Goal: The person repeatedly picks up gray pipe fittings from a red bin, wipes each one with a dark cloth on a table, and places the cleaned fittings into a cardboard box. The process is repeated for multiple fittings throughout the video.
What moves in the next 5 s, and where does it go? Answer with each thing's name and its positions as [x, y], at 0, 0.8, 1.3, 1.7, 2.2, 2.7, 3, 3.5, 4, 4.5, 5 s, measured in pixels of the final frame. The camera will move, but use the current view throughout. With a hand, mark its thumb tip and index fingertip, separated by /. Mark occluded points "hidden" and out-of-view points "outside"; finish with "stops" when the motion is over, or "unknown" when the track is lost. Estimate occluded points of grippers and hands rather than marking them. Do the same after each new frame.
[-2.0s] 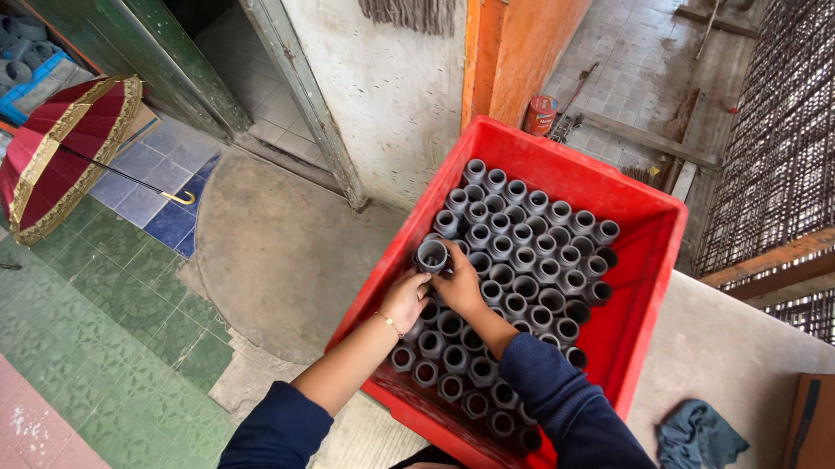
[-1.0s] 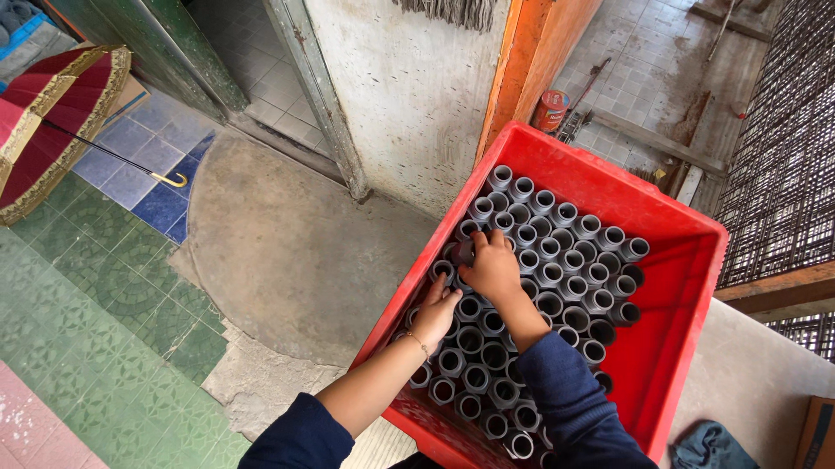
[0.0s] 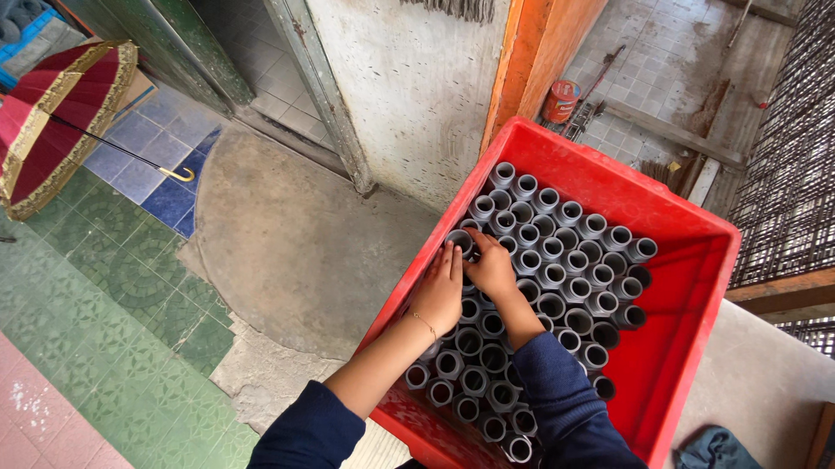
dark blue cloth: [715, 449] [715, 449] [715, 449] [715, 449] [715, 449] [715, 449] [715, 449] [715, 449] outside [711, 466] [708, 467]
left hand: [450, 289]/[456, 249] [448, 290]/[455, 256] [446, 305]/[456, 262] [543, 382]/[550, 325] outside outside outside outside outside outside outside/[650, 466]
right hand: [458, 258]/[464, 226] [461, 260]/[459, 244] [509, 333]/[506, 299] [558, 386]/[554, 335] outside outside outside outside outside outside outside

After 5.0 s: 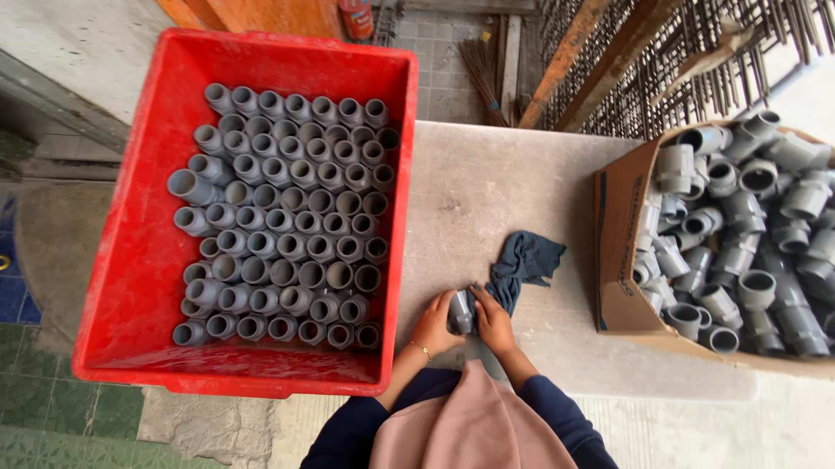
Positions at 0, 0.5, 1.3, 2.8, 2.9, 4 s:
right hand: [477, 300]/[469, 284] [449, 310]/[447, 284] [473, 298]/[467, 286] [448, 313]/[446, 288] [452, 314]/[446, 290] [477, 315]/[473, 298]

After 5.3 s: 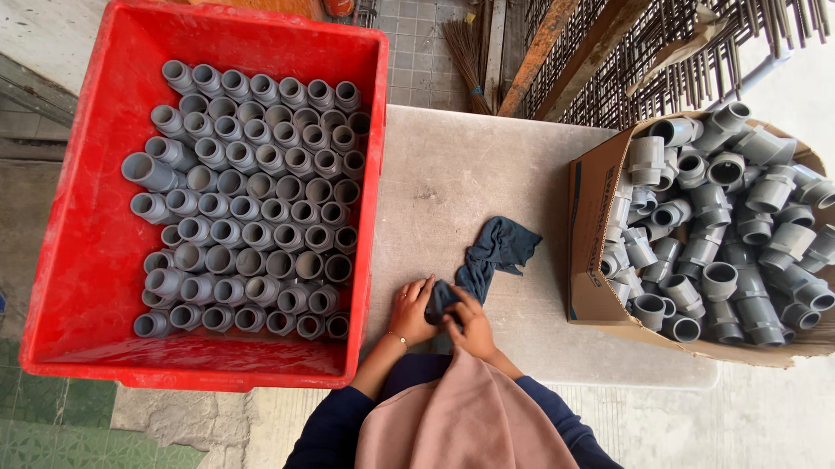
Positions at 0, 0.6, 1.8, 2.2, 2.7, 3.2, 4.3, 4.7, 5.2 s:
left hand: [444, 323]/[434, 275] [435, 328]/[429, 273] [436, 326]/[426, 269] [436, 324]/[433, 274] [437, 322]/[433, 273] [438, 311]/[433, 281] [443, 311]/[436, 280] [437, 307]/[438, 274] [435, 318]/[421, 270]
right hand: [444, 315]/[442, 308] [444, 311]/[436, 294] [445, 320]/[435, 306] [450, 323]/[431, 310] [462, 327]/[439, 312] [463, 329]/[450, 319] [459, 307]/[443, 278] [480, 306]/[466, 279] [467, 309]/[452, 282]

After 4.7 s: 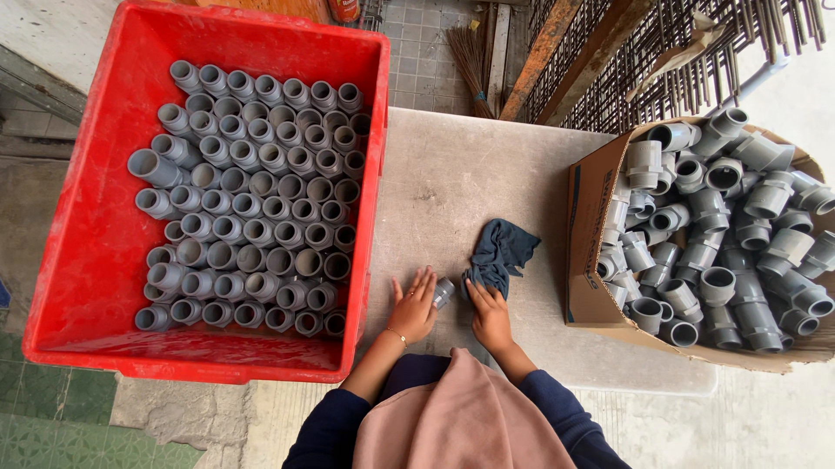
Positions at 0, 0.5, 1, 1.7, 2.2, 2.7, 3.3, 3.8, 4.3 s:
gray pipe fitting: [442, 293] [432, 293] [424, 288] [428, 290] [427, 288] [423, 290] [428, 299] [421, 300] [432, 299]
left hand: [436, 306]/[436, 274] [433, 318]/[420, 270] [428, 311]/[408, 265] [438, 311]/[413, 270] [437, 311]/[425, 273] [432, 309]/[418, 273] [432, 318]/[423, 284] [422, 322]/[407, 292] [441, 320]/[430, 285]
right hand: [479, 306]/[465, 279] [465, 309]/[451, 282] [454, 317]/[437, 298] [461, 318]/[444, 293] [454, 320]/[436, 301] [442, 315]/[426, 288] [441, 304]/[425, 276] [446, 302]/[429, 276] [447, 313]/[438, 281]

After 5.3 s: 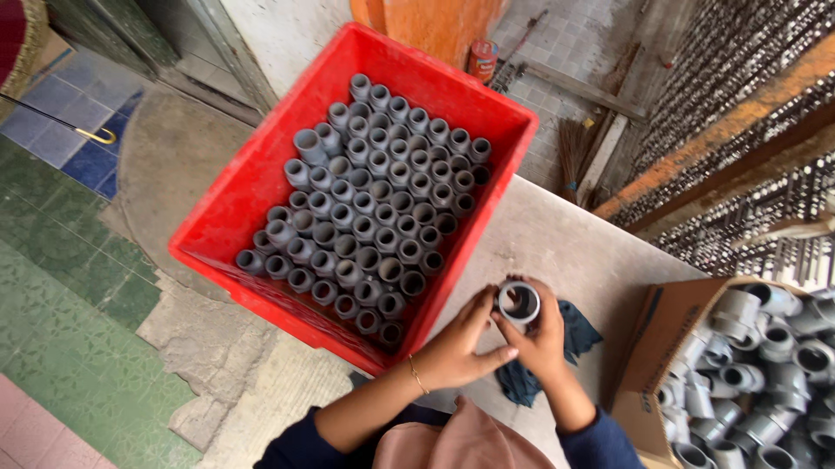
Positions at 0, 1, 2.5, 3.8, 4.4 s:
gray pipe fitting: [518, 302] [311, 147] [306, 149] [321, 149] hidden
left hand: [514, 353]/[495, 287] [318, 149]/[319, 163] [311, 168]/[312, 154] [306, 169]/[318, 145] [309, 219]/[303, 190]
right hand: [494, 316]/[521, 282] [324, 177]/[335, 146] [336, 178]/[327, 150] [341, 176]/[343, 171] [308, 167]/[309, 159]

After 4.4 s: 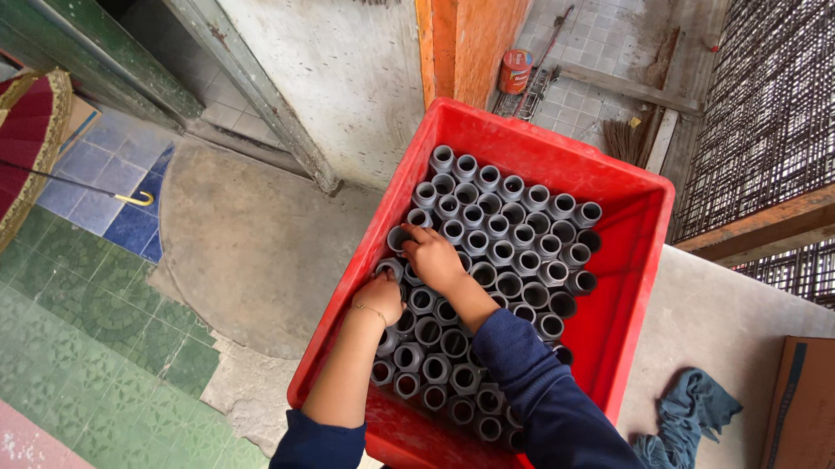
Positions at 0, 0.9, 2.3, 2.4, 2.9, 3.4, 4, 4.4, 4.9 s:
gray pipe fitting: [401, 240] [405, 242] [418, 246] stops
gray pipe fitting: hidden hidden hidden hidden hidden outside [647, 451] [619, 443] [616, 444]
left hand: [403, 305]/[389, 271] [397, 268]/[398, 270] outside outside outside outside outside/[641, 419] outside/[621, 420] outside/[618, 422]
right hand: [404, 255]/[404, 246] [415, 244]/[412, 243] outside outside outside outside outside/[658, 445] outside/[632, 453] outside/[622, 454]

